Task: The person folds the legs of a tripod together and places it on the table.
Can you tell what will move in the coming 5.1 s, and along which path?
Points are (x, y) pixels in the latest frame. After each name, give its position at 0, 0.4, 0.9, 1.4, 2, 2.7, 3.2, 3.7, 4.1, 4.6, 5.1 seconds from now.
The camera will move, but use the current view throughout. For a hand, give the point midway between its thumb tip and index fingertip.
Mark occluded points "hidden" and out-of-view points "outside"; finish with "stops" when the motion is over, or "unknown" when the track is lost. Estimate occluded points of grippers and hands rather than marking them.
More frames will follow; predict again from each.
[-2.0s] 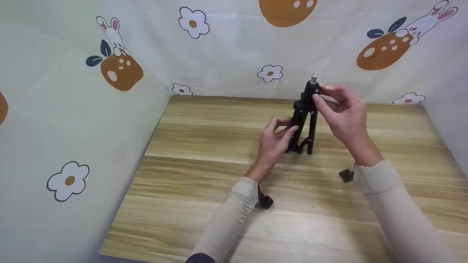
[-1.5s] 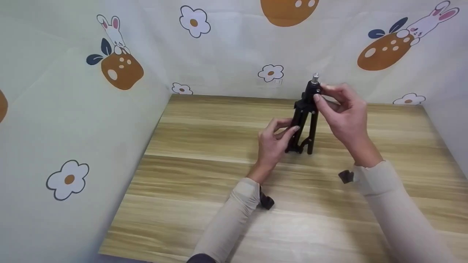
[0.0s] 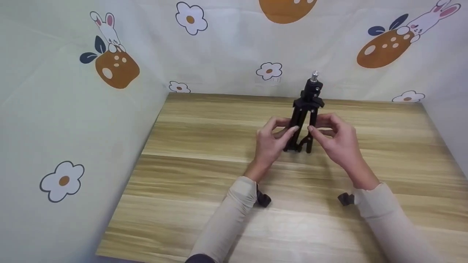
right hand: (309, 126) (307, 127) (306, 128) (306, 128) (305, 128) (304, 127) (304, 129) (303, 134) (300, 137) (312, 122) (307, 120)

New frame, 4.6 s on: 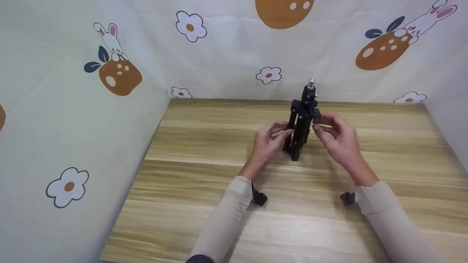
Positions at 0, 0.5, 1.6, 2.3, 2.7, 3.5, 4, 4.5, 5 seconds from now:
left hand: (287, 131) (288, 131) (296, 139) (296, 139) (296, 139) (296, 140) (296, 140) (282, 123) (301, 99)
right hand: (311, 125) (306, 123) (307, 126) (306, 127) (305, 128) (304, 130) (304, 133) (301, 143) (297, 150)

